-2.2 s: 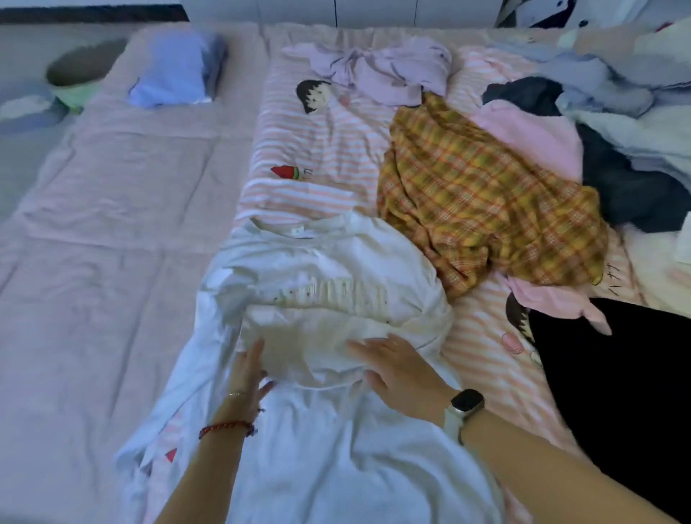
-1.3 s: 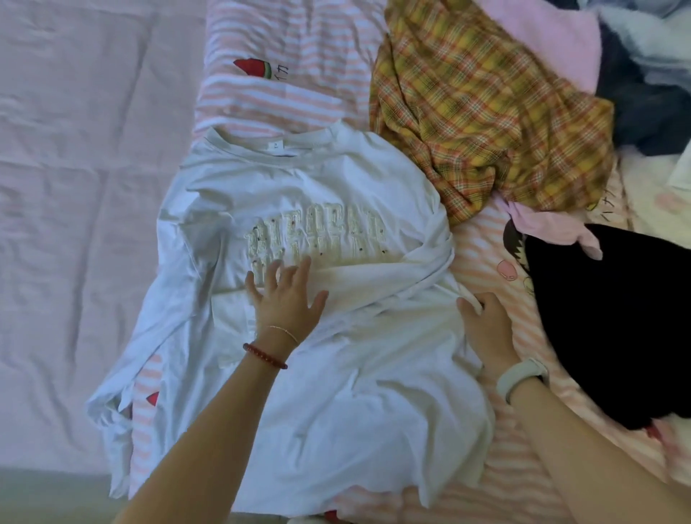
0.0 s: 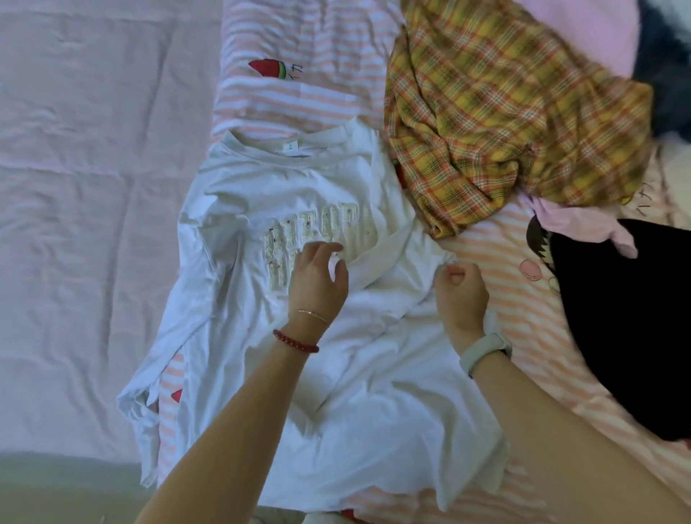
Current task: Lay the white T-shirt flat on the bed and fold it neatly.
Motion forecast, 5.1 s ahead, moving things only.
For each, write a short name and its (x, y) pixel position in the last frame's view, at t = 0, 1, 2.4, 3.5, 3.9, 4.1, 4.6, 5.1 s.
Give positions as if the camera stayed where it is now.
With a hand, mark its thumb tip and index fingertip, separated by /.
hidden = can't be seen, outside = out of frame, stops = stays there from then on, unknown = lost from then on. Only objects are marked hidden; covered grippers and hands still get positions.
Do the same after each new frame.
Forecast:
white long-sleeved T-shirt: (324, 319) (343, 279) (337, 295) (334, 326) (346, 348) (348, 341) (350, 352) (349, 363)
left hand: (336, 261)/(337, 247) (391, 164)/(380, 175) (317, 340)/(287, 306) (395, 483)/(387, 450) (377, 522)/(374, 469) (374, 497)/(382, 481) (407, 513)/(401, 470) (341, 514)/(336, 482)
right hand: (443, 267)/(443, 267) (441, 249)/(444, 238) (484, 360)/(501, 344) (504, 446)/(508, 462) (550, 467)/(548, 458) (549, 461)/(544, 450) (538, 497)/(536, 444) (446, 506)/(433, 460)

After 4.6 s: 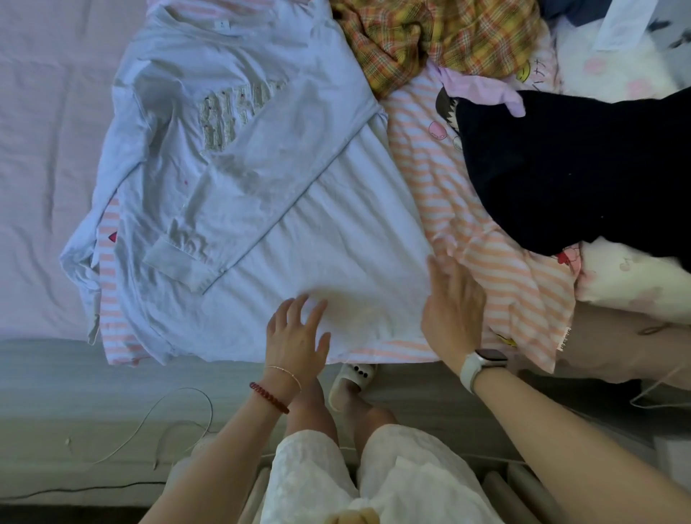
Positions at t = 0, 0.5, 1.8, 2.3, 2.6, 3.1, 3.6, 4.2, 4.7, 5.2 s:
white long-sleeved T-shirt: (268, 189) (269, 201) (171, 136) (249, 163) (232, 157) (193, 144) (234, 171) (233, 165) (251, 173) (258, 188)
left hand: (325, 333)/(322, 302) (263, 329)/(261, 310) outside (87, 188)/(91, 196) (82, 194)/(64, 200) (38, 101)/(83, 136) (106, 154)/(121, 129) (105, 41)/(118, 53) (129, 19)/(141, 31) (198, 57)/(199, 48)
right hand: (433, 304)/(429, 257) (352, 309)/(345, 282) (91, 176)/(86, 159) (102, 176)/(101, 162) (120, 180)/(111, 170) (70, 182)/(73, 177) (149, 178)/(136, 177) (242, 166)/(243, 168) (255, 157)/(241, 143) (348, 184)/(348, 189)

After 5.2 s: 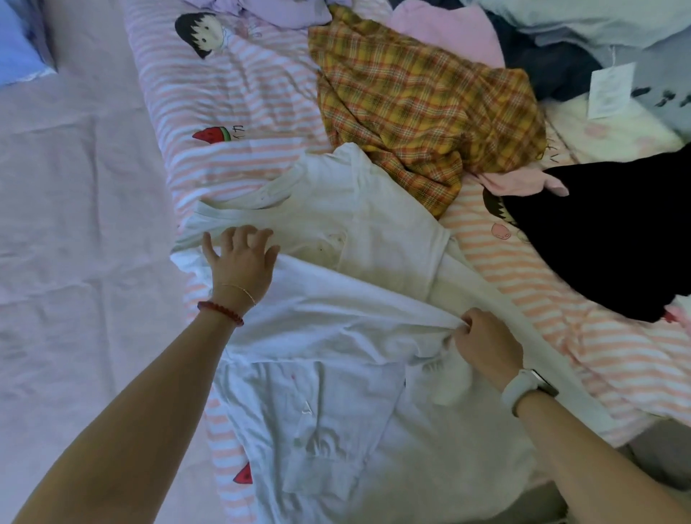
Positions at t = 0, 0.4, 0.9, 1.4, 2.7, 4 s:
white long-sleeved T-shirt: (356, 346) (362, 341) (356, 334) (342, 302) (402, 382) (408, 396)
left hand: (270, 248)/(263, 235) (307, 316)/(282, 277) (262, 278)/(243, 251) (227, 246)/(188, 219) (329, 436)/(330, 422) (261, 361)/(241, 357)
right hand: (464, 322)/(462, 326) (474, 316)/(469, 328) (418, 299)/(404, 274) (358, 214)/(348, 204) (486, 309)/(466, 297) (433, 236)/(437, 231)

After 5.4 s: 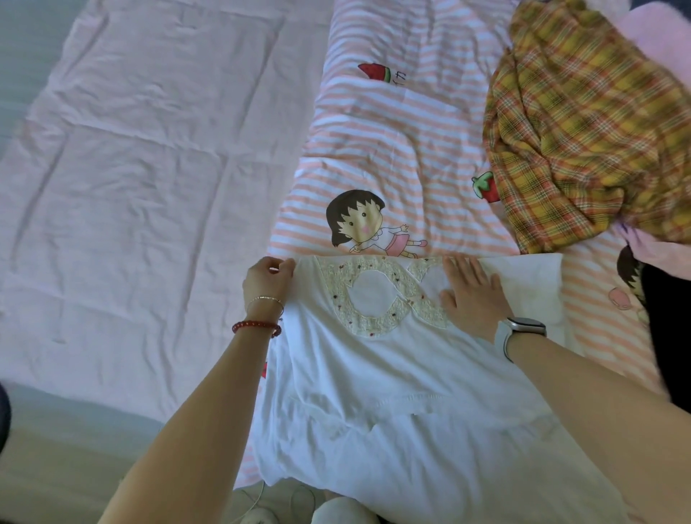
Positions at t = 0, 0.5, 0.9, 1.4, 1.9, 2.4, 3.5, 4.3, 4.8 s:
white long-sleeved T-shirt: (421, 384) (426, 377) (427, 380) (436, 306) (441, 342) (429, 345) (398, 342) (409, 345) (356, 331)
left hand: (288, 258)/(288, 265) (317, 247)/(313, 240) (318, 277)/(307, 271) (328, 134)/(309, 130) (296, 348)/(309, 337) (321, 331)/(313, 304) (431, 392)/(423, 357) (460, 386)/(467, 350) (268, 325)/(302, 326)
right hand: (445, 287)/(446, 254) (488, 262)/(473, 247) (504, 264)/(498, 249) (592, 179)/(607, 172) (597, 386)/(577, 362) (518, 372)/(512, 361) (544, 363)/(558, 332) (564, 373)/(568, 361) (309, 368)/(302, 334)

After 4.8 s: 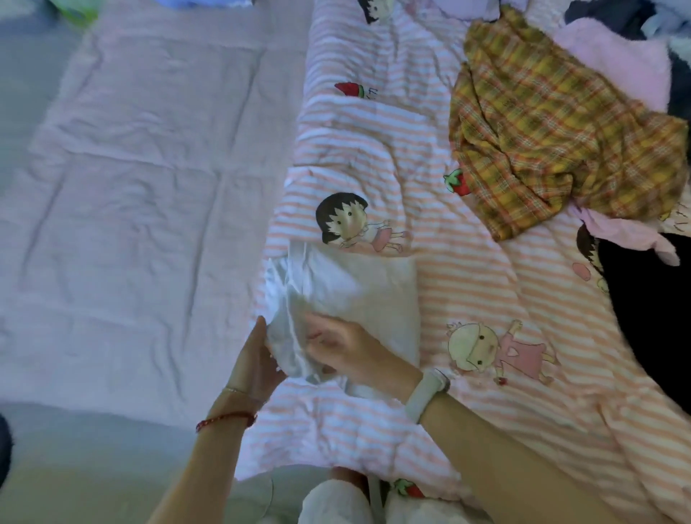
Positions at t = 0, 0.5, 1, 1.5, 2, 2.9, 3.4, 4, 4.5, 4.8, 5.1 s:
white long-sleeved T-shirt: (345, 313) (328, 322) (329, 320) (331, 322) (332, 328) (132, 464) outside outside outside outside outside
left hand: (266, 315)/(297, 315) (260, 340)/(270, 356) (324, 304)/(325, 280) (288, 309)/(259, 298) (295, 302)/(279, 306) (62, 470)/(52, 488) outside outside outside outside outside
right hand: (306, 345)/(297, 318) (365, 320)/(363, 287) (347, 349)/(352, 319) (393, 316)/(395, 310) (387, 318)/(389, 310) (198, 385)/(199, 398) outside outside outside outside outside

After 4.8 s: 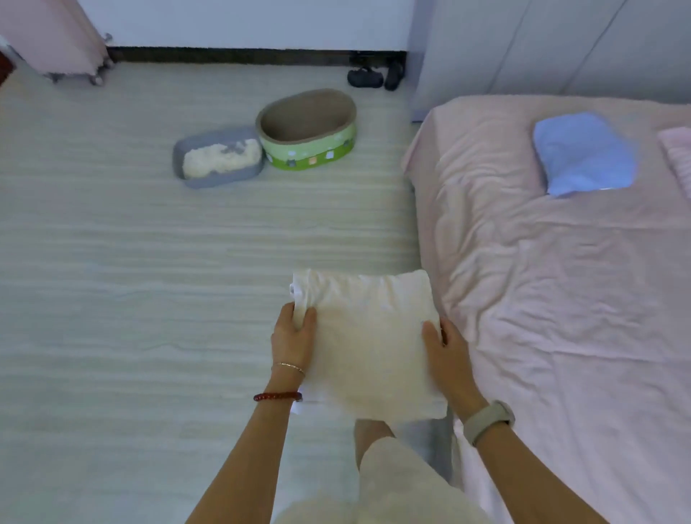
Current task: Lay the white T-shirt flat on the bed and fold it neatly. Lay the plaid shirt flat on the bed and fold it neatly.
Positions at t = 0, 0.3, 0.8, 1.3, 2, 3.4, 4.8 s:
white long-sleeved T-shirt: (367, 346) (443, 203) (530, 85) (634, 72) (602, 127) (666, 29) hidden
left hand: (309, 307)/(309, 311) (403, 175)/(401, 178) (516, 72)/(511, 75) (626, 67)/(620, 68) (591, 135)/(595, 138) outside outside
right hand: (425, 321)/(424, 334) (498, 205)/(490, 209) (562, 131)/(551, 135) (641, 123)/(640, 122) (602, 151)/(627, 157) outside outside

